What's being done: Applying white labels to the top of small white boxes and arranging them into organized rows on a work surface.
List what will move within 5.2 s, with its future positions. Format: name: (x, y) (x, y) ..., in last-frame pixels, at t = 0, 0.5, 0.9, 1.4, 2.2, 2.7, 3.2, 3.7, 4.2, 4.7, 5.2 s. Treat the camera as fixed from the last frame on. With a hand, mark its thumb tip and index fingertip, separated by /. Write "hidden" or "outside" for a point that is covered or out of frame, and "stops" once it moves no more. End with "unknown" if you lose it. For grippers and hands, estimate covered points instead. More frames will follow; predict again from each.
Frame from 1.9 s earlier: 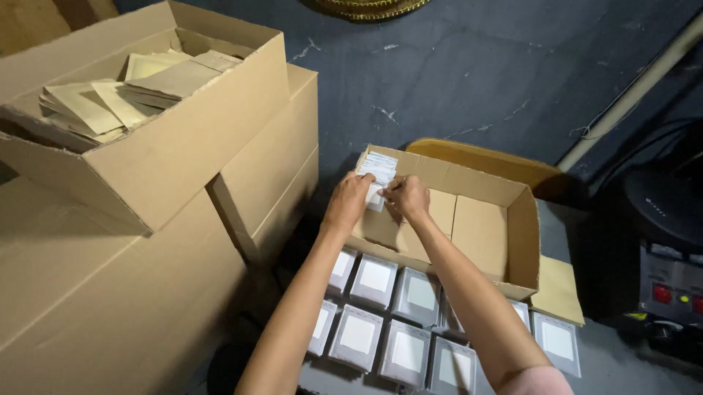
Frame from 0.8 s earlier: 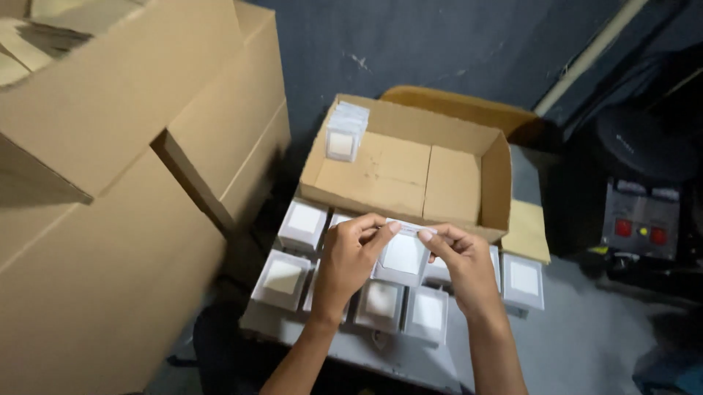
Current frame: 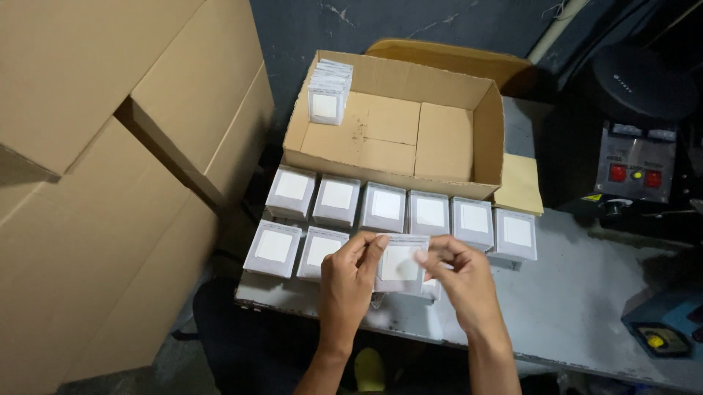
small bunch of white sachets: (401, 263) (399, 243) (403, 256) (410, 257) (401, 250) (402, 254) (396, 280) (396, 270) (388, 262) stops
left hand: (387, 240)/(385, 249) (393, 260)/(380, 250) (401, 274)/(387, 276) (390, 282)/(375, 254) (394, 275)/(389, 283) (388, 275)/(387, 279) (386, 270)/(373, 237) (389, 276)/(372, 245) (389, 273)/(357, 231) (391, 277)/(362, 235) (382, 263)/(361, 231)
right hand: (415, 255)/(418, 256) (403, 264)/(406, 249) (430, 244)/(424, 267) (421, 258)/(424, 260) (404, 276)/(414, 251) (418, 266)/(422, 254) (427, 266)/(409, 273) (418, 266)/(435, 236) (413, 263)/(411, 258) (413, 267)/(428, 246) (417, 271)/(428, 249)

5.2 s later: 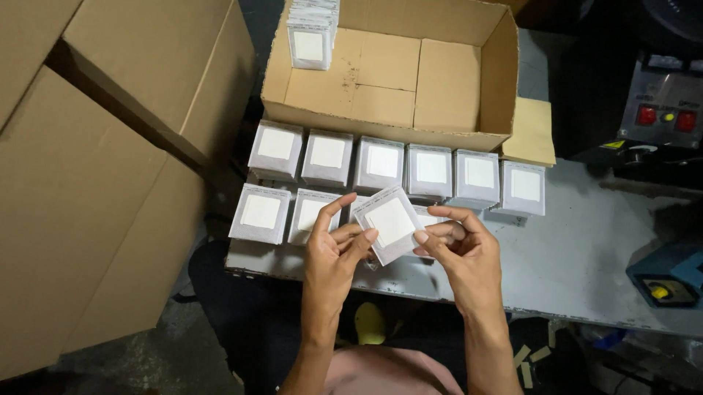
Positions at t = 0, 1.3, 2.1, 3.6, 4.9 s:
small bunch of white sachets: (390, 224) (388, 240) (390, 240) (421, 231) (420, 229)
left hand: (378, 230)/(355, 194) (377, 239)/(352, 197) (376, 240)/(359, 200) (373, 240)/(379, 214) (365, 230)/(371, 213)
right hand: (417, 236)/(429, 211) (404, 247)/(417, 210) (403, 250)/(424, 201) (437, 233)/(453, 219) (444, 231)/(454, 220)

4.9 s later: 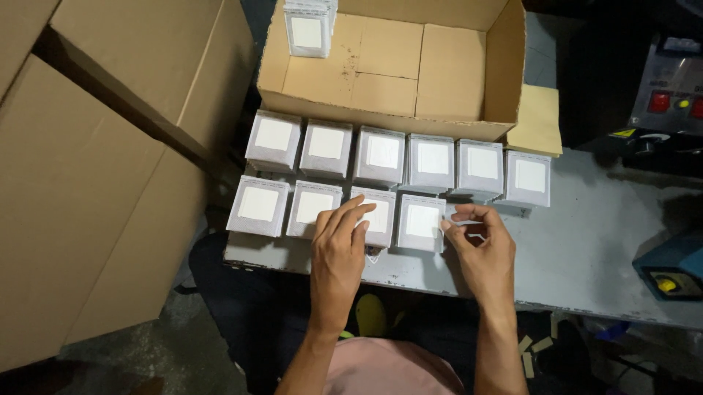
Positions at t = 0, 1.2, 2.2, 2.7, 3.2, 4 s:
small bunch of white sachets: (308, 33) (308, 33) (312, 35) (307, 37) (353, 70) (414, 219)
left hand: (364, 223)/(371, 205) (287, 24)/(301, 10) (293, 16)/(305, 5) (286, 8)/outside (352, 39)/(349, 45) (410, 192)/(408, 184)
right hand: (446, 223)/(456, 212) (372, 80)/(368, 71) (329, 45)/(328, 25) (329, 38)/(329, 24) (385, 75)/(391, 50) (425, 201)/(428, 201)

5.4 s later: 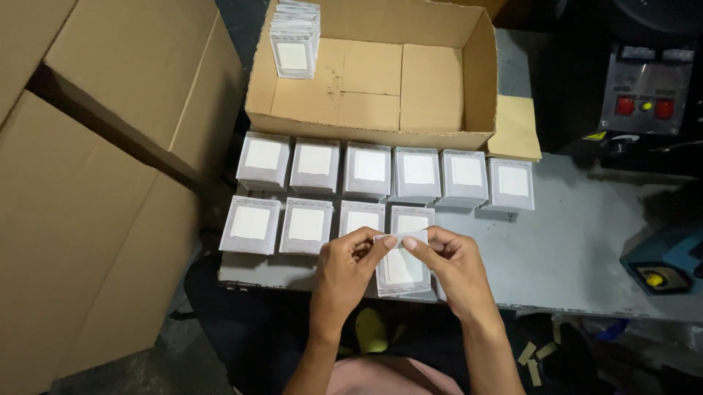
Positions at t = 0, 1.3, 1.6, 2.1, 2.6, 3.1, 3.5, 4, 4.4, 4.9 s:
small bunch of white sachets: (403, 264) (399, 255) (407, 251) (407, 247) (405, 254) (403, 251) (400, 247) (419, 280) (416, 251) (409, 261)
left hand: (392, 237)/(393, 247) (387, 233)/(387, 251) (396, 247)/(390, 256) (402, 256)/(392, 250) (399, 259)/(394, 248) (396, 256)/(390, 241) (398, 255)/(389, 239) (387, 246)/(407, 241) (411, 248)/(403, 232) (409, 245)/(401, 247)
right hand: (411, 242)/(414, 252) (416, 234)/(411, 243) (420, 230)/(411, 233) (414, 235)/(414, 234) (421, 233)/(416, 234) (416, 236)/(413, 234) (412, 246)/(413, 235) (424, 290)/(435, 279) (432, 247)/(443, 209) (423, 243)/(433, 214)

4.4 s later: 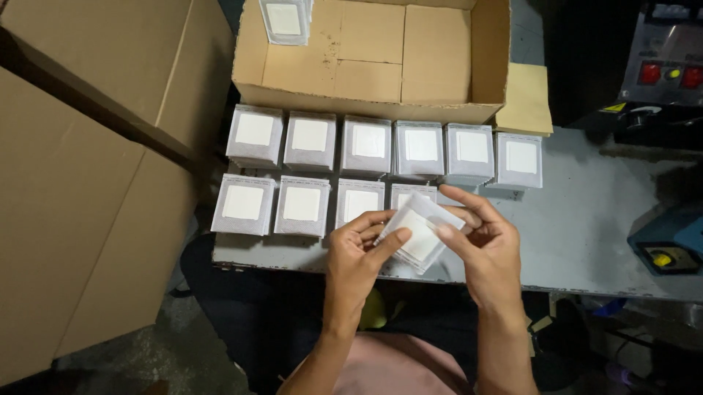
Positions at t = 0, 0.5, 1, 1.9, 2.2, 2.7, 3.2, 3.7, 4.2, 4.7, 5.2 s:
small bunch of white sachets: (418, 233) (410, 243) (414, 244) (415, 238) (420, 234) (413, 233) (421, 233) (420, 266) (424, 215) (416, 211) (417, 212)
left hand: (413, 230)/(405, 212) (411, 226)/(402, 228) (412, 232)/(401, 220) (410, 235)/(400, 220) (414, 248)/(403, 221) (412, 247)/(375, 198) (410, 246)/(378, 199) (410, 275)/(387, 228) (394, 254)/(383, 222) (404, 259)/(392, 222) (406, 258)/(388, 220)
right hand: (436, 229)/(448, 188) (426, 225)/(437, 193) (424, 230)/(439, 191) (423, 228)/(434, 189) (437, 218)/(457, 185) (437, 239)/(455, 204) (440, 244)/(454, 213) (439, 271)/(447, 245) (439, 226)/(453, 218) (431, 221)/(446, 209) (441, 219)/(449, 214)

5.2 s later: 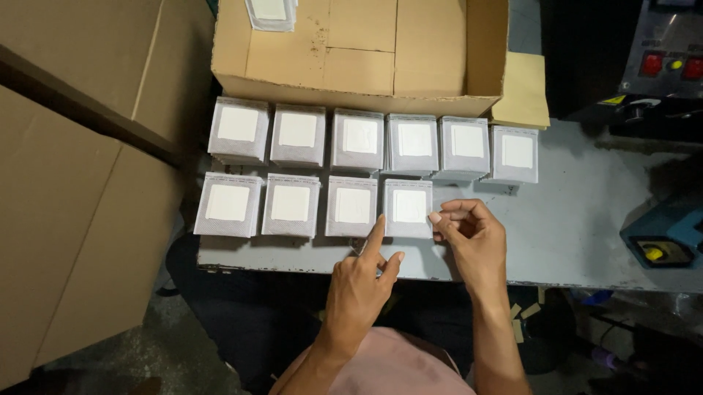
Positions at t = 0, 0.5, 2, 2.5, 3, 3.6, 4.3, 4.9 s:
small bunch of white sachets: (271, 10) (271, 10) (271, 10) outside outside (415, 183) (431, 233) (431, 238)
left hand: (400, 257)/(380, 217) (404, 259)/(383, 216) outside (249, 3)/outside outside (391, 137)/(401, 157) (421, 226)/(404, 214) (422, 266)/(408, 245)
right hand: (435, 216)/(443, 210) (432, 217)/(441, 211) (314, 24)/(308, 14) outside outside (438, 139)/(425, 148) (441, 213)/(466, 243) (436, 247)/(440, 232)

